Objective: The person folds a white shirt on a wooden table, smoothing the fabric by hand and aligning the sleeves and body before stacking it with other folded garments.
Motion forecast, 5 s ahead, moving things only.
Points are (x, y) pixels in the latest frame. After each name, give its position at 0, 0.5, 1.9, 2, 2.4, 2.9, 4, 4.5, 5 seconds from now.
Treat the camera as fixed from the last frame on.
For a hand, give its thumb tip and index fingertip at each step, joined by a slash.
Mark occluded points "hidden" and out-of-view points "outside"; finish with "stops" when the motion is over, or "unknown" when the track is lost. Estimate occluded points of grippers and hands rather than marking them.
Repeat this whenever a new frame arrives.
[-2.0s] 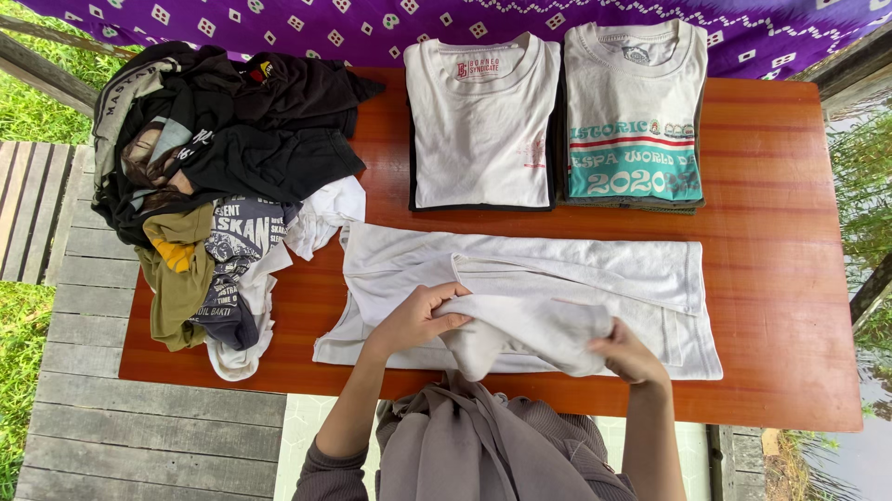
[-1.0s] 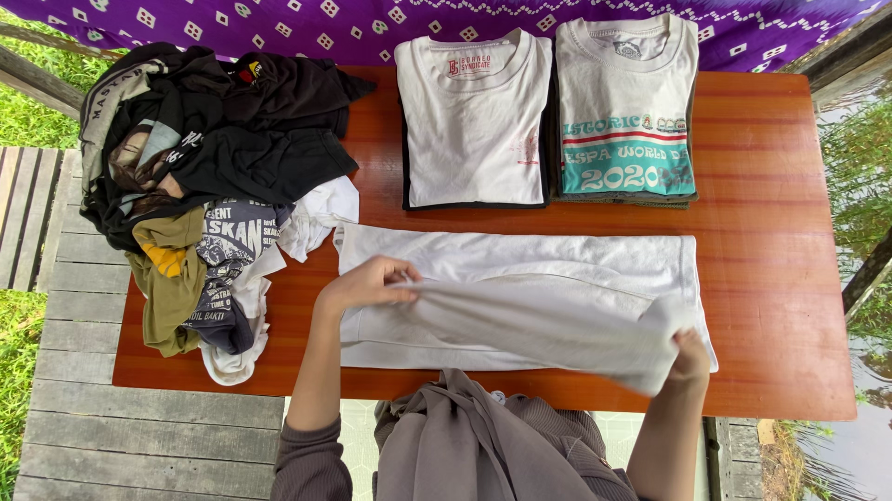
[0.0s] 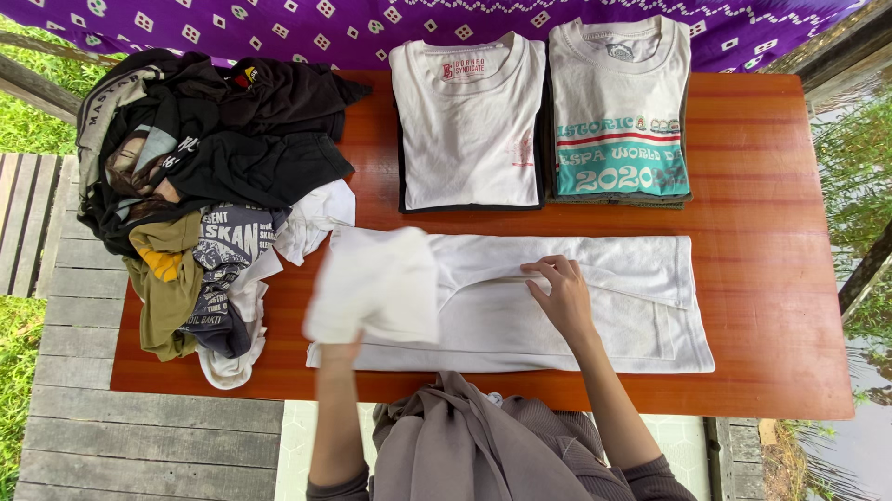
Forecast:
left hand: (354, 284)/(353, 251) (196, 308)/(202, 273) (237, 297)/(257, 265) (282, 283)/(307, 253) (470, 308)/(465, 270) (385, 258)/(382, 259) (403, 268)/(410, 257) (402, 262)/(410, 248) (349, 280)/(346, 291)
right hand: (526, 281)/(524, 266) (536, 293)/(532, 289) (613, 280)/(638, 252) (613, 277)/(634, 252) (578, 293)/(560, 292) (580, 308)/(580, 290) (661, 282)/(674, 264) (629, 276)/(643, 274) (481, 344)/(486, 331)

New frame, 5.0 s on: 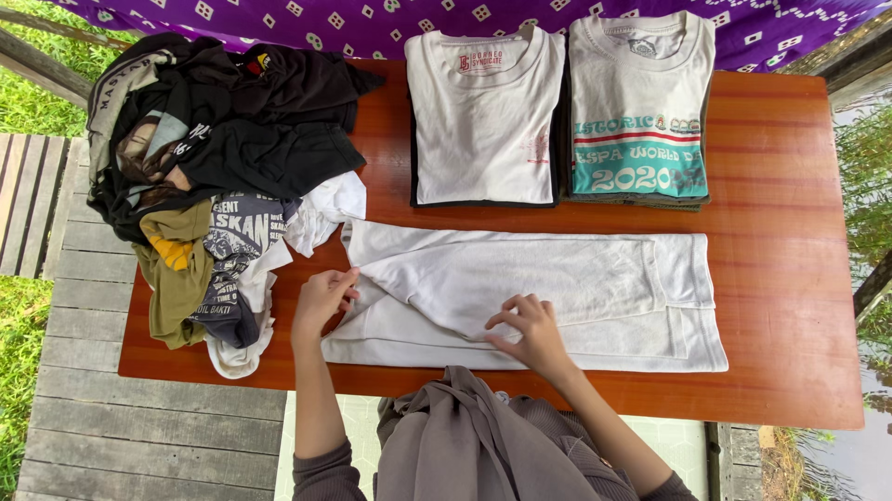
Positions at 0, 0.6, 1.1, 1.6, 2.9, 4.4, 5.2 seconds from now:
plain white long-sleeved shirt: (527, 298) (522, 297) (523, 297) (521, 292) (522, 285) (530, 279) (539, 275)
left hand: (356, 272)/(353, 283) (370, 259)/(342, 242) (426, 250)/(396, 226) (407, 236)/(383, 213) (494, 281)/(482, 247) (342, 295)/(317, 292) (371, 324)/(353, 304)
right hand: (488, 340)/(493, 328) (540, 302)/(549, 280) (620, 269)/(652, 246) (661, 256)/(682, 237) (651, 254)/(671, 228) (622, 249)/(653, 225) (390, 227)/(375, 209)

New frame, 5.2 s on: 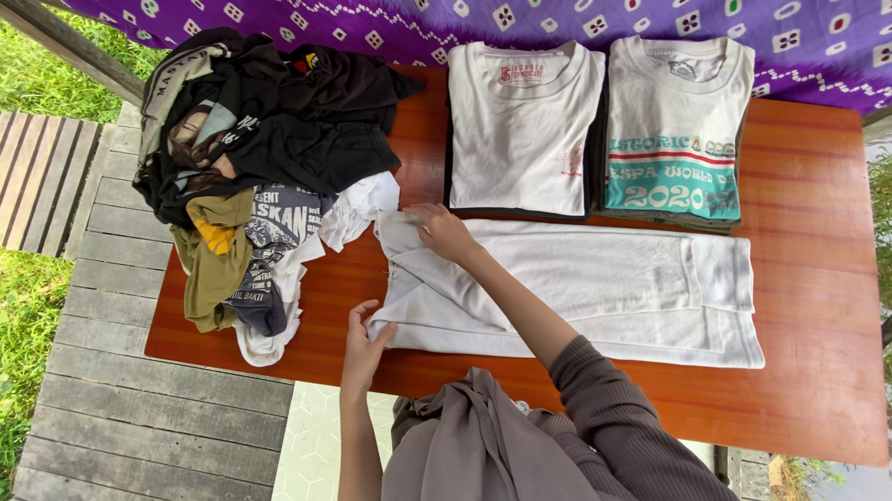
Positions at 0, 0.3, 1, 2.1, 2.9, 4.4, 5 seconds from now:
plain white long-sleeved shirt: (564, 289) (571, 291) (603, 293) (605, 294) (606, 295) (549, 289) (547, 289)
left hand: (394, 324)/(378, 303) (431, 321)/(415, 298) (547, 328)/(544, 299) (475, 306)/(454, 267) (481, 314)/(460, 284) (530, 263)/(534, 237) (580, 360)/(574, 352)
right hand: (420, 230)/(407, 211) (413, 227)/(408, 219) (571, 221)/(572, 206) (507, 268)/(513, 234) (478, 222)/(486, 215) (662, 271)/(685, 258) (684, 233)/(686, 238)

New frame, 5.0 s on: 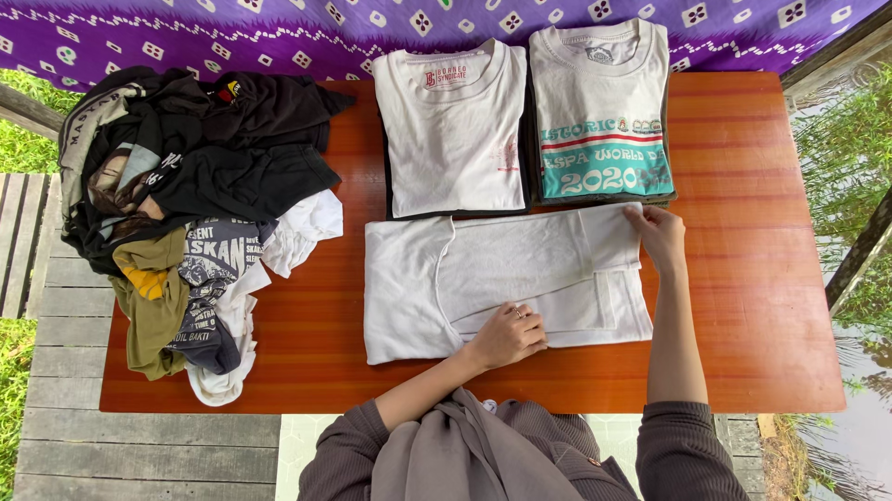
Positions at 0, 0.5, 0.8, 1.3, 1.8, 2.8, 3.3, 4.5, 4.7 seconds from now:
left hand: (543, 348)/(537, 341) (526, 294)/(531, 283) (503, 278)/(506, 259) (486, 269)/(478, 238) (469, 261)/(460, 232) (526, 351)/(530, 311) (383, 280)/(357, 261) (444, 232)/(436, 224) (389, 218)/(381, 214)
right hand: (626, 209)/(631, 212) (623, 232)/(632, 237) (630, 230)/(628, 238) (637, 263)/(642, 285) (614, 294)/(631, 311) (573, 296)/(591, 261) (508, 309)/(520, 269) (430, 362)/(431, 354) (392, 373)/(404, 344)

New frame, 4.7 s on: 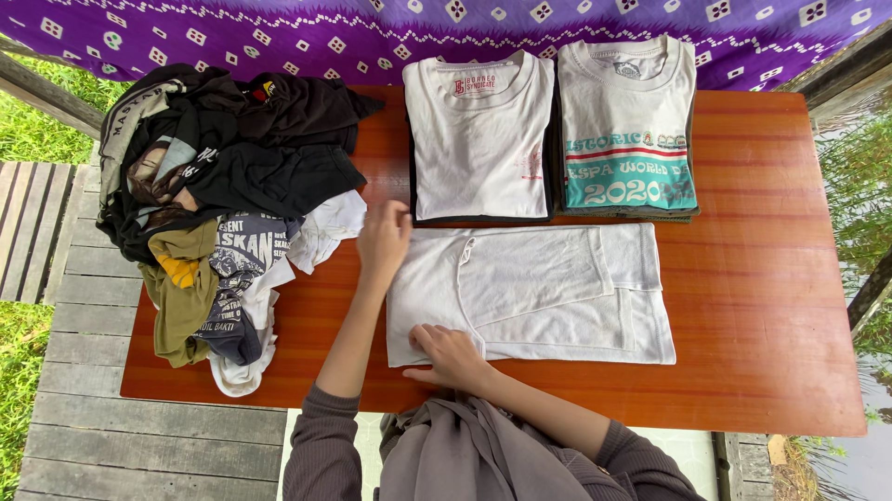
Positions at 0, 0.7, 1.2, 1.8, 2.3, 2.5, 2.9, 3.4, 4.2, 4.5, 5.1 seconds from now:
plain white long-sleeved shirt: (527, 294) (477, 296) (503, 302) (508, 312) (491, 301) (490, 302) (488, 300) (492, 298) (484, 293) stops
left hand: (411, 218)/(404, 214) (372, 214)/(378, 207) (543, 223)/(540, 221) (485, 257)/(487, 229) (422, 270)/(417, 257) (422, 265)/(419, 252) (411, 265)/(415, 252) (422, 261)/(418, 252) (396, 245)/(396, 233) (478, 272)/(466, 239) (426, 331)/(416, 339)
right hand: (407, 371)/(420, 344) (402, 362)/(399, 350) (549, 361)/(551, 354) (566, 318)/(576, 308) (556, 265)/(567, 268) (547, 300)/(559, 300) (559, 291)/(556, 290) (540, 227)/(545, 235) (545, 223)/(552, 216) (481, 274)/(491, 238) (548, 321)/(558, 329)

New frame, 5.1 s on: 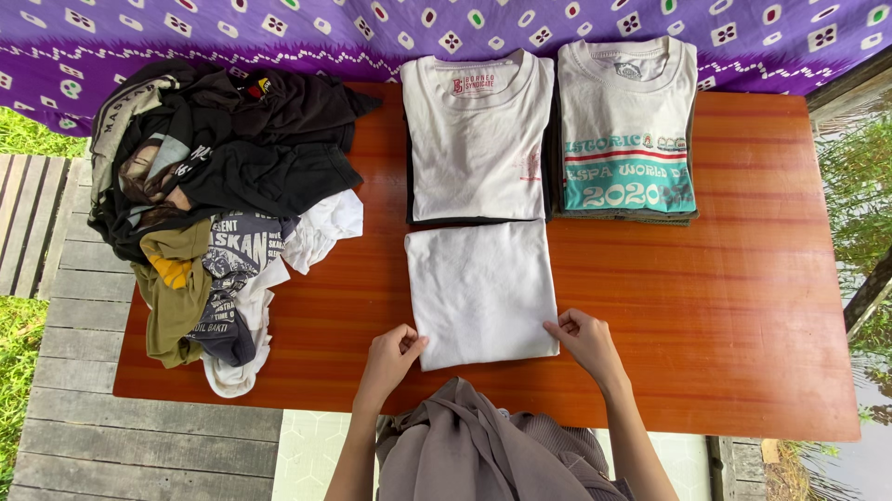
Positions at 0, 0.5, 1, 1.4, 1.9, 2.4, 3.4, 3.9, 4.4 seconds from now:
plain white long-sleeved shirt: (481, 294) (482, 291) (481, 299) (476, 301) (480, 303) (484, 315) (497, 143) stops
left hand: (425, 334)/(414, 342) (416, 335)/(409, 315) (411, 334)/(403, 315) (444, 299)/(430, 272) (439, 293)/(427, 271) (435, 311)/(424, 293) (438, 138)/(431, 121) (433, 141)/(421, 124) (496, 161)/(481, 127)
right hand: (547, 325)/(557, 333) (554, 325)/(558, 324) (546, 324)/(547, 322) (523, 298)/(538, 271) (511, 300)/(520, 272) (538, 303)/(545, 289) (554, 145)/(552, 128) (561, 142)/(562, 135) (501, 167)/(510, 134)

